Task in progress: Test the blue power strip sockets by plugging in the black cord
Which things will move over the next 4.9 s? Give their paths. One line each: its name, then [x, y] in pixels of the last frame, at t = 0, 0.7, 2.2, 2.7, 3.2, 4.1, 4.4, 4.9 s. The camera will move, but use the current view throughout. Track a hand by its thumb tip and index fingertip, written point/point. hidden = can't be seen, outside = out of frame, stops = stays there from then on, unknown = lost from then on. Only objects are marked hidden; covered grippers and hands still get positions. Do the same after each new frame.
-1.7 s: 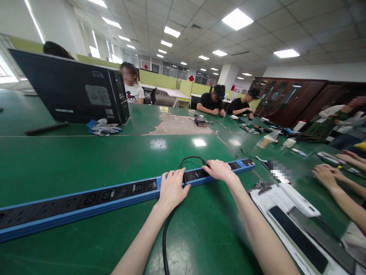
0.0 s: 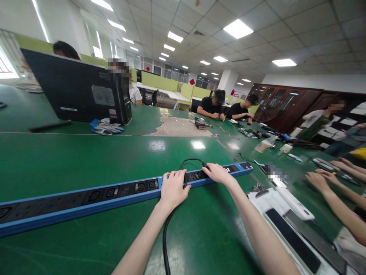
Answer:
black power cord: [173, 212] [173, 212] [184, 198] [184, 198] [185, 197] [197, 189] [198, 193] [192, 197]
right hand: [203, 168]/[209, 171] [205, 169]/[209, 168] [205, 165]/[210, 170] [205, 165]/[210, 171] [204, 163]/[208, 170] [226, 153]/[229, 159] [228, 163]/[233, 167] [222, 164]/[225, 166]

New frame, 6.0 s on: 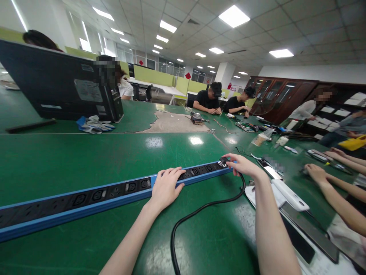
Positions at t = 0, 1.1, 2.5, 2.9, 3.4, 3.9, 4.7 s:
left hand: [183, 183]/[187, 172] [183, 184]/[187, 172] [182, 183]/[187, 172] [182, 184]/[186, 172] [182, 184]/[186, 172] [182, 184]/[185, 172] [215, 176]/[211, 161]
right hand: [226, 163]/[223, 158] [220, 166]/[220, 162] [218, 170]/[220, 169] [217, 168]/[220, 168] [217, 172]/[220, 170] [213, 167]/[219, 169] [221, 169]/[222, 166]

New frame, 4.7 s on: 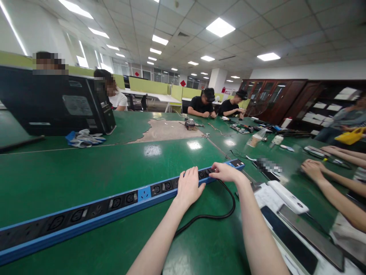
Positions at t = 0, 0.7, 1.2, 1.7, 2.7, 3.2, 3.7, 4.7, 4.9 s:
black power cord: [205, 216] [204, 215] [203, 215] [204, 215] [205, 216] [200, 222] [217, 207] [223, 207] [223, 208]
right hand: [211, 176]/[213, 172] [207, 171]/[210, 170] [208, 172]/[210, 170] [207, 171]/[210, 170] [207, 171]/[210, 169] [210, 175]/[211, 172] [227, 145]/[226, 143] [226, 165]/[229, 164] [226, 166]/[228, 164]

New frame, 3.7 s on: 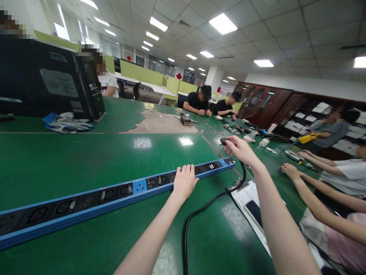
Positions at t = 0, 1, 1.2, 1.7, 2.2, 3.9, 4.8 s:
black power cord: [213, 200] [216, 201] [215, 201] [215, 200] hidden [227, 199] [228, 202]
right hand: [227, 143]/[225, 141] [222, 162]/[224, 161] [221, 163]/[223, 161] [221, 164]/[222, 164] unknown

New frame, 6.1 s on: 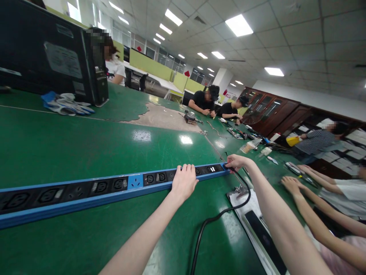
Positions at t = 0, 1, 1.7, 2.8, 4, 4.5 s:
black power cord: [226, 210] [224, 214] [224, 213] [226, 212] hidden [222, 220]
left hand: [199, 179]/[196, 167] [198, 179]/[195, 167] [201, 181]/[198, 168] [209, 180]/[206, 166] [207, 179]/[202, 166] [207, 179]/[202, 166]
right hand: [225, 167]/[228, 165] [225, 169]/[229, 165] [228, 168]/[231, 170] [228, 169]/[233, 172] unknown

